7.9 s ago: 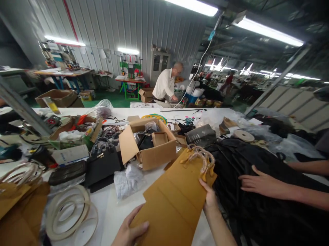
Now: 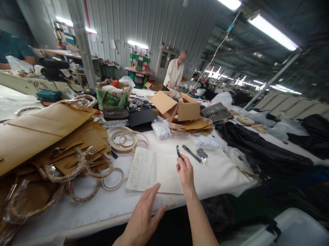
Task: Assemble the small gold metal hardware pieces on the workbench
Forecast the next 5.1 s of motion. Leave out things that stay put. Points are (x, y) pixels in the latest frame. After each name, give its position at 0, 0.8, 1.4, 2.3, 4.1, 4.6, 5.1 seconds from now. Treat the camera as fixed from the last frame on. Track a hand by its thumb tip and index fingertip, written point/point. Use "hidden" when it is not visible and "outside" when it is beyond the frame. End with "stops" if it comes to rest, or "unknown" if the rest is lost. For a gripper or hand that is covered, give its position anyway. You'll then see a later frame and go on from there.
black and clear pen: (179, 156) (188, 184) (184, 174) (182, 173) hidden (177, 173) (169, 155)
black pen cap: (178, 149) (169, 193) (169, 193) (170, 192) hidden (173, 165) (167, 150)
left hand: (165, 204)/(161, 183) (172, 195)/(172, 190) (171, 196)/(170, 193) (171, 195)/(170, 193) (161, 190)/(165, 193) (145, 185)/(138, 175) (155, 186)/(152, 178)
right hand: (180, 157)/(177, 157) (188, 179)/(184, 172) (174, 170)/(174, 173) (172, 170)/(173, 174) unknown

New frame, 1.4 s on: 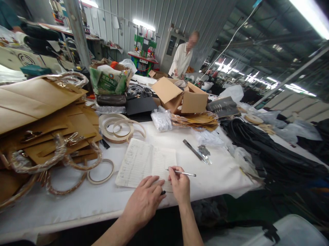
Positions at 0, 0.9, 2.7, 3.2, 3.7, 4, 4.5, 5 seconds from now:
small paper notebook: (150, 166) (150, 166) (150, 166) (150, 166) (150, 167) (157, 168) (155, 166) (153, 164)
black and clear pen: (181, 172) (180, 172) hidden (174, 171) (167, 150) (165, 149) (162, 149) (161, 150)
black pen cap: (163, 193) (163, 192) hidden (170, 162) (165, 144) (163, 144) (159, 144) (159, 144)
left hand: (164, 196)/(164, 193) (164, 195)/(164, 193) (152, 193)/(157, 195) (133, 186)/(127, 171) (145, 186)/(143, 175) (159, 176)/(159, 171) unknown

